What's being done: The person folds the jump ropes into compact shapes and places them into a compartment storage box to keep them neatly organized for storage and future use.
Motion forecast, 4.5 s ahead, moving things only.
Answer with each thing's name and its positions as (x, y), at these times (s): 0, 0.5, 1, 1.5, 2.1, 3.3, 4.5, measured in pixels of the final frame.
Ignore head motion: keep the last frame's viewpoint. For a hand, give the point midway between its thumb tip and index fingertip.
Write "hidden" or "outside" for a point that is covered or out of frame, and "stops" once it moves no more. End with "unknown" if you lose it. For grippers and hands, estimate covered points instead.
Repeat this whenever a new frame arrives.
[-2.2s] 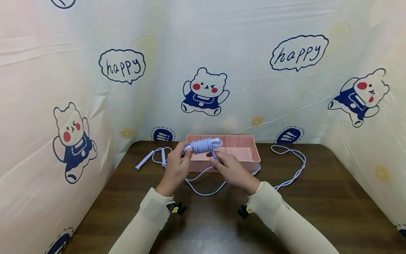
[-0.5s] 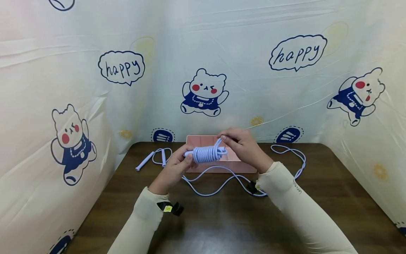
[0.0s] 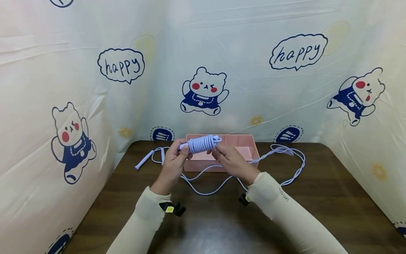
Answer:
lavender jump rope: (201, 144) (205, 146) (203, 142) (205, 158) (216, 173) (205, 140) (212, 165)
left hand: (183, 145) (187, 147) (188, 143) (198, 159) (200, 166) (187, 141) (195, 161)
right hand: (204, 152) (194, 163) (202, 168) (203, 168) (200, 162) (191, 162) (210, 160)

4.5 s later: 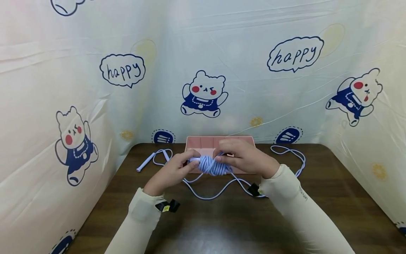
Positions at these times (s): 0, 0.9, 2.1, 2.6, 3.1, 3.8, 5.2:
lavender jump rope: (211, 165) (203, 149) (205, 157) (212, 167) (212, 164) (208, 149) (209, 140)
left hand: (195, 162) (184, 148) (193, 155) (195, 163) (195, 159) (190, 148) (193, 147)
right hand: (209, 160) (196, 159) (207, 167) (213, 160) (213, 153) (210, 144) (206, 142)

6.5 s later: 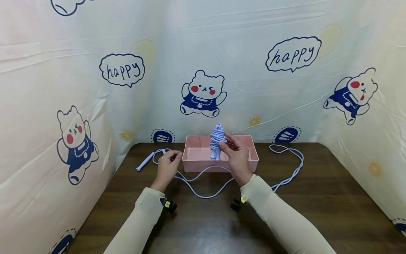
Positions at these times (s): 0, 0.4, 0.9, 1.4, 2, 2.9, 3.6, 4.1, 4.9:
lavender jump rope: (217, 141) (220, 138) (226, 133) (229, 133) (233, 137) (231, 148) stops
right hand: (217, 138) (220, 134) (224, 129) (226, 128) (229, 133) (226, 144) (227, 146) (226, 149) (226, 149)

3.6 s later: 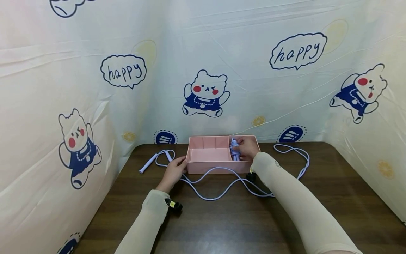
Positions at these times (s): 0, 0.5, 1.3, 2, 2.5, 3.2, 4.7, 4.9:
right hand: (230, 146) (230, 150) (230, 150) (229, 150) (229, 147) (232, 141) (233, 145) (235, 139)

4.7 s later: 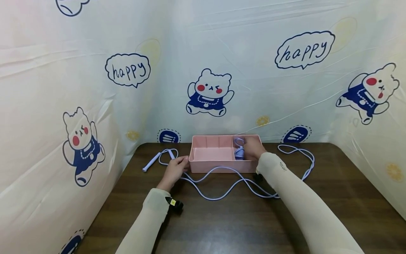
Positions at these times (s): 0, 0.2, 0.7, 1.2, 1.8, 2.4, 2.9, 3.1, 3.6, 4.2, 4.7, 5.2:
left hand: (182, 157) (182, 157) (173, 156) (157, 157) (146, 160) (145, 161) (154, 160) (160, 161) (165, 160) (158, 161) (158, 152) (166, 149)
right hand: (236, 145) (239, 139) (244, 139) (247, 144) (249, 160) (243, 180) (241, 190) (241, 191) (241, 191) (244, 191) (238, 182) (223, 160)

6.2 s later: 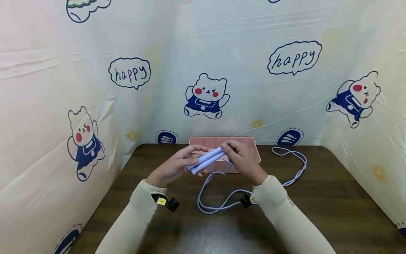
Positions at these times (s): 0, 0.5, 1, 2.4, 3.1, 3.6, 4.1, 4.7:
lavender jump rope: (214, 208) (215, 209) (221, 209) (238, 185) (237, 185) (231, 191) (230, 193) (237, 191)
left hand: (198, 156) (211, 177) (203, 183) (193, 149) (194, 147) (203, 159) (211, 167) (209, 181)
right hand: (216, 148) (216, 155) (227, 162) (214, 159) (213, 152) (209, 166) (206, 171) (211, 171)

